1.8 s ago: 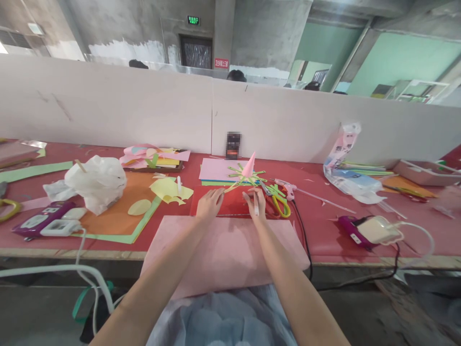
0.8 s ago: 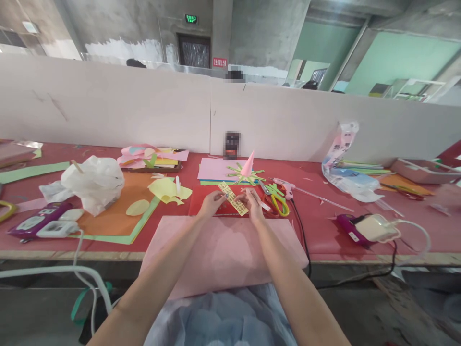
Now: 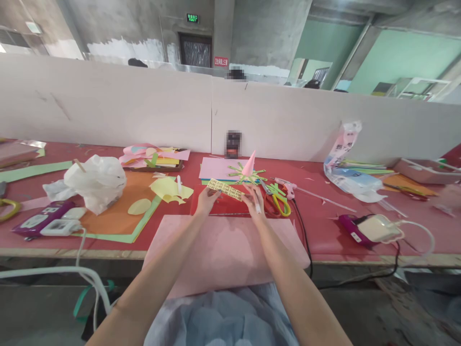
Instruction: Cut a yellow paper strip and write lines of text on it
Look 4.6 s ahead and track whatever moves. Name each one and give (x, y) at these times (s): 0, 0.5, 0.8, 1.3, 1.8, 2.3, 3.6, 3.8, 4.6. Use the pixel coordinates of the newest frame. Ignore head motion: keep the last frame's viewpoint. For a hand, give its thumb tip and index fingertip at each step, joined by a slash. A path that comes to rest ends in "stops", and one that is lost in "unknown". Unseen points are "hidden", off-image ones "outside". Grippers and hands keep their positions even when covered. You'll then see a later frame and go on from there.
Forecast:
yellow paper strip: (225, 189) (229, 187) (229, 188) (230, 188) (231, 188) (230, 191) (232, 181) (226, 181) (236, 189)
left hand: (220, 191)/(217, 190) (220, 190)/(220, 191) (220, 190)/(220, 191) (221, 190)/(220, 192) (221, 191)/(221, 192) (222, 189)/(219, 191) (232, 203)/(233, 186) (233, 201)/(227, 180) (220, 189)/(224, 184)
right hand: (243, 195)/(247, 188) (248, 192)/(254, 186) (249, 192)/(255, 186) (251, 192)/(257, 186) (251, 192)/(257, 187) (248, 193)/(254, 186) (252, 189)/(252, 186) (245, 191)/(246, 189) (249, 192)/(254, 188)

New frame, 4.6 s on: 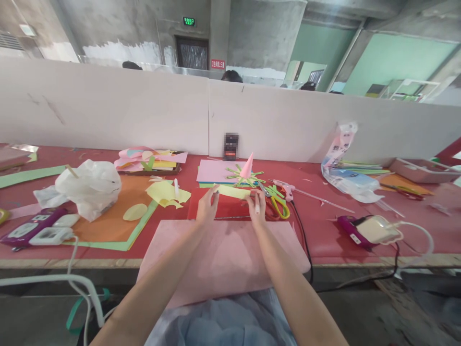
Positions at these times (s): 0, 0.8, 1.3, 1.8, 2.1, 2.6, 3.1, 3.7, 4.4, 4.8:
yellow paper strip: (234, 192) (240, 202) stops
pink pen: (257, 202) (260, 201) (260, 200) (248, 192) (243, 193) (241, 194) stops
left hand: (218, 193)/(222, 187) (225, 205)/(225, 200) (225, 208)/(224, 203) (225, 209)/(224, 203) (222, 206)/(223, 202) (222, 206)/(218, 198) stops
right hand: (248, 195)/(252, 191) (257, 200)/(258, 194) (259, 195)/(261, 189) (238, 184)/(231, 196) (233, 186)/(229, 197) (225, 192)/(231, 200) stops

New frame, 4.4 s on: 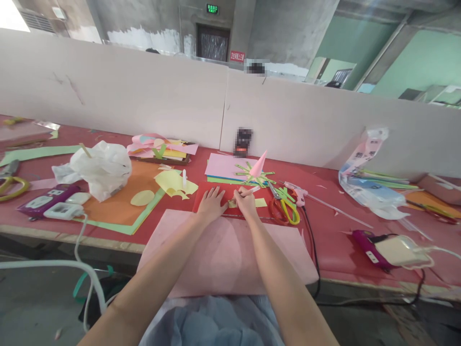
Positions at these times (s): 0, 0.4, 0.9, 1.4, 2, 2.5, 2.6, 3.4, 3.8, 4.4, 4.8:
yellow paper strip: (246, 203) (246, 203) (247, 203) (246, 203) (247, 203) (247, 203) (247, 203) (247, 203) (247, 203) (244, 201) (241, 187)
pink pen: (248, 192) (248, 192) (248, 192) (249, 192) (249, 191) (250, 192) (251, 192) (250, 191) (253, 191) (257, 192) (267, 184)
right hand: (236, 191)/(240, 198) (237, 191)/(240, 198) (237, 191)/(241, 198) (238, 192)/(241, 198) (238, 192)/(242, 198) (239, 192)/(242, 198) (240, 192)/(242, 198) (240, 192)/(242, 198) (242, 192)/(243, 196) (248, 182)/(246, 191) (257, 172)/(253, 180)

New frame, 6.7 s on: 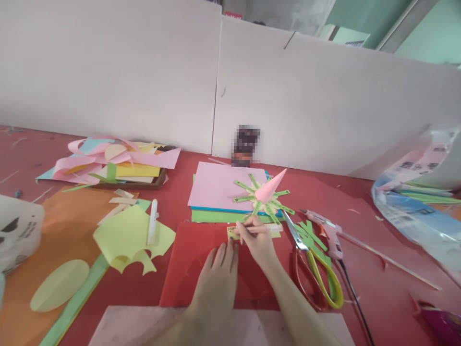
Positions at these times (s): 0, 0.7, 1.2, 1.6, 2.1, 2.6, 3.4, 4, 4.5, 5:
right hand: (239, 223)/(244, 234) (239, 224)/(245, 234) (238, 224)/(245, 236) (247, 218)/(246, 227) (243, 220)/(245, 230) (245, 220)/(244, 231) (239, 223)/(246, 235) (239, 222)/(245, 235) (239, 223)/(246, 236) (243, 221)/(247, 233)

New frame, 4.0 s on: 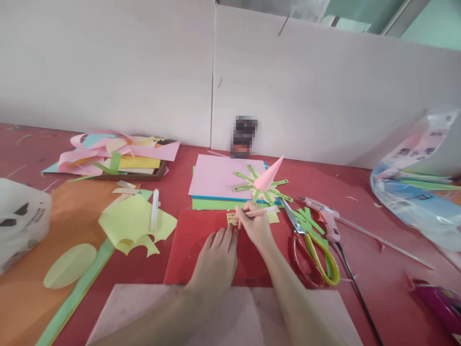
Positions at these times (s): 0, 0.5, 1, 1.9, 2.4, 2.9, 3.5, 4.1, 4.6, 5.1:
pink pen: (257, 212) (258, 211) (260, 212) (249, 237) (254, 239) (255, 245) (262, 246) (267, 240) (261, 217) (260, 215)
left hand: (230, 249)/(236, 232) (230, 248)/(237, 232) (231, 249)/(236, 232) (234, 258)/(240, 237) (241, 259)/(244, 236) (230, 261)/(239, 237) (241, 266)/(245, 241) (247, 260)/(245, 238) stops
right hand: (237, 206)/(244, 219) (237, 207)/(245, 219) (241, 205)/(246, 217) (243, 222)/(238, 213) (247, 222)/(240, 213) (248, 226)/(239, 217) (253, 228)/(240, 217) (254, 222)/(245, 216) (238, 207)/(234, 216) (237, 208)/(242, 219)

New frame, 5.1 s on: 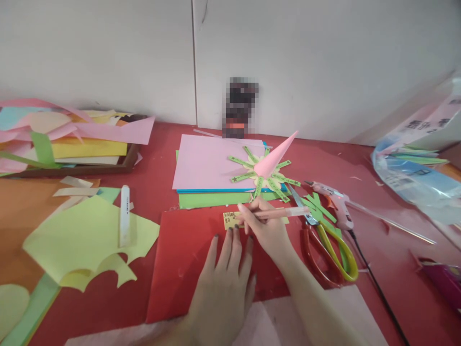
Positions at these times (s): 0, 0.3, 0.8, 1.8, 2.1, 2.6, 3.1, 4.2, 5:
left hand: (255, 271)/(251, 240) (256, 271)/(252, 239) (255, 270)/(250, 242) (255, 270)/(250, 240) (255, 270)/(250, 242) (255, 271)/(250, 242) (254, 270)/(250, 240) (255, 271)/(250, 244) (253, 271)/(245, 254)

